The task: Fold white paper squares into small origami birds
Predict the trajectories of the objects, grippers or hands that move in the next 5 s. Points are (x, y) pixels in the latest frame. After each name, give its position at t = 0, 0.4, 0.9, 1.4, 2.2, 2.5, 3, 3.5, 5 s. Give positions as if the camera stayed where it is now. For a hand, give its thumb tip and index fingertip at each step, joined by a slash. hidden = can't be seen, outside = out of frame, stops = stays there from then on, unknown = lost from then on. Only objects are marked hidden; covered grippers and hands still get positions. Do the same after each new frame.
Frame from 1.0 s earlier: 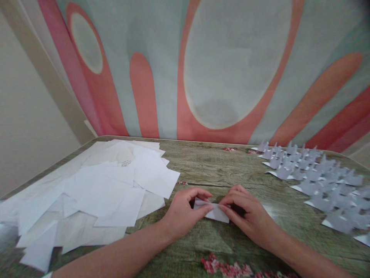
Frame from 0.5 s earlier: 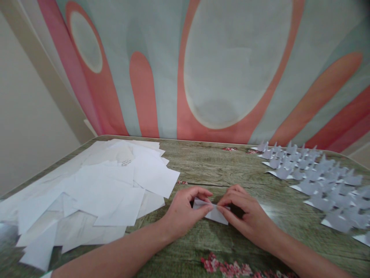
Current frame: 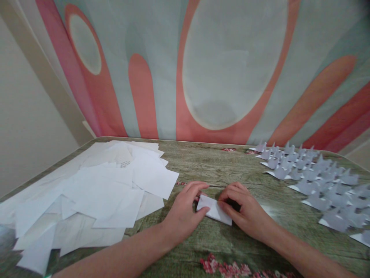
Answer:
folded white paper: (214, 209) (220, 207) (220, 205) (219, 205) (216, 201) (215, 200) (217, 197) (214, 195) (217, 196)
left hand: (206, 209)/(210, 189) (215, 223)/(224, 213) (224, 241)/(223, 214) (224, 242)/(222, 214) (216, 227)/(209, 208) (212, 218)/(203, 199) (213, 218)/(212, 201) (215, 221)/(211, 200) (214, 221)/(214, 203)
right hand: (223, 204)/(222, 208) (225, 201)/(223, 204) (227, 199)/(225, 204) (225, 199)/(224, 202) (224, 198)/(224, 202) (224, 196)/(224, 201) (223, 191)/(222, 194) (218, 212)/(211, 205) (224, 202)/(222, 193)

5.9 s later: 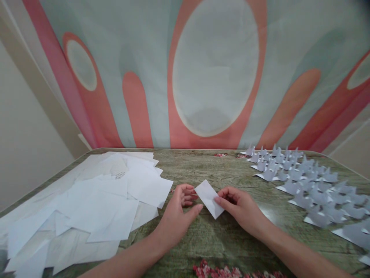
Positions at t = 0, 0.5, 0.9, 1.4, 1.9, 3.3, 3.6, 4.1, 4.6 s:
left hand: (200, 206)/(194, 191) (205, 188)/(206, 182) (209, 194)/(211, 185) (212, 196)/(215, 186) (212, 200)/(215, 186) (210, 198)/(215, 186) (211, 199)/(216, 187) (211, 197)/(210, 189) (211, 197)/(213, 186)
right hand: (216, 199)/(218, 203) (216, 200)/(221, 207) (218, 195)/(221, 204) (228, 187)/(226, 183) (226, 195)/(222, 189) (226, 192)/(221, 189) (224, 196)/(217, 192) (224, 193)/(219, 190) (222, 195)/(219, 191)

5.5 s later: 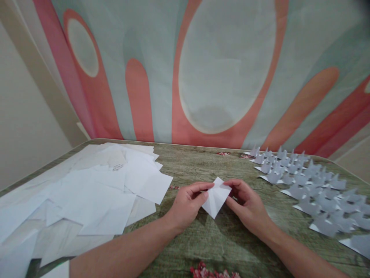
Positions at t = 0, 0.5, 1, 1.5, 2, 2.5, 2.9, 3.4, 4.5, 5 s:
folded white paper: (216, 198) (215, 194) (214, 191) (213, 191) (215, 186) (216, 190) (215, 194) (214, 195) stops
left hand: (211, 194)/(216, 186) (210, 192)/(210, 184) (207, 188)/(207, 181) (205, 186)/(207, 177) (210, 194)/(209, 181) (212, 201)/(217, 184) (209, 194)/(213, 189) (212, 194)/(214, 184) (215, 202)/(216, 186) (215, 201)/(215, 185)

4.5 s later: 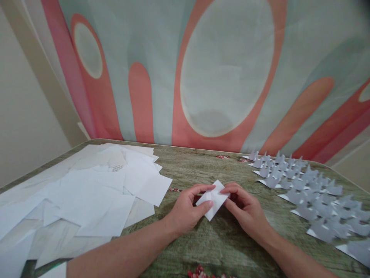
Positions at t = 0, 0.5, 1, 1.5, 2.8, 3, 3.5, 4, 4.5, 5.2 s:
folded white paper: (213, 200) (213, 200) (214, 201) (219, 204) (219, 209) (222, 209) (218, 215) (220, 215) (219, 212) (211, 206)
left hand: (214, 205)/(215, 189) (214, 204)/(214, 188) (213, 198)/(214, 188) (217, 205)/(220, 190) (217, 202)/(216, 197) (217, 203)/(215, 201) (218, 206)/(216, 204) (217, 207)/(214, 202) (215, 201)/(213, 200) (208, 196)/(213, 192)
right hand: (225, 199)/(222, 196) (223, 199)/(222, 192) (223, 201)/(215, 195) (223, 202)/(217, 198) (224, 202)/(216, 199) (225, 200)/(220, 202) (222, 204)/(219, 210) (220, 203)/(224, 201) (221, 200)/(221, 201) (225, 196)/(221, 195)

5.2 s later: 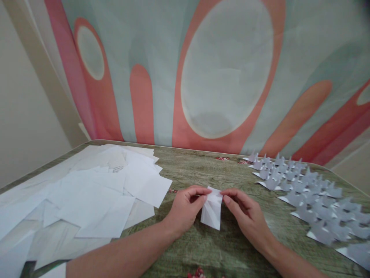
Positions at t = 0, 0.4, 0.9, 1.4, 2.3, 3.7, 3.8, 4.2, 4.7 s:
folded white paper: (212, 208) (212, 206) (215, 207) (213, 211) (211, 195) (208, 200) stops
left hand: (209, 198)/(213, 194) (209, 201)/(215, 195) (209, 204)/(218, 193) (210, 208)/(221, 195) (203, 194)/(194, 183) (207, 199)/(196, 180) (208, 200)/(198, 182) (208, 201)/(199, 183) (208, 198)/(201, 183)
right hand: (226, 198)/(221, 196) (221, 200)/(222, 193) (220, 203)/(221, 190) (218, 203)/(220, 196) (224, 195)/(225, 194) (222, 207)/(216, 201) (222, 207)/(216, 203) (220, 210)/(213, 203) (220, 208)/(212, 204)

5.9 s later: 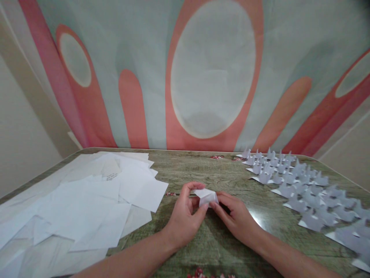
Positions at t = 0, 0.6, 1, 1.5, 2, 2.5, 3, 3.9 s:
folded white paper: (207, 198) (207, 202) (205, 207) (204, 209) (211, 203) (209, 207) (210, 211) (207, 204)
left hand: (210, 204)/(203, 188) (197, 203)/(204, 195) (201, 204)/(202, 200) (206, 208)/(209, 202) (206, 212)/(215, 199) (208, 207)/(209, 203) (209, 204)/(209, 203) (206, 202)/(205, 202)
right hand: (213, 204)/(211, 211) (215, 199)/(215, 208) (214, 204)/(213, 214) (214, 206)/(206, 207) (217, 199)/(210, 197) (215, 203)/(208, 204) (215, 205)/(206, 205) (215, 206)/(205, 201)

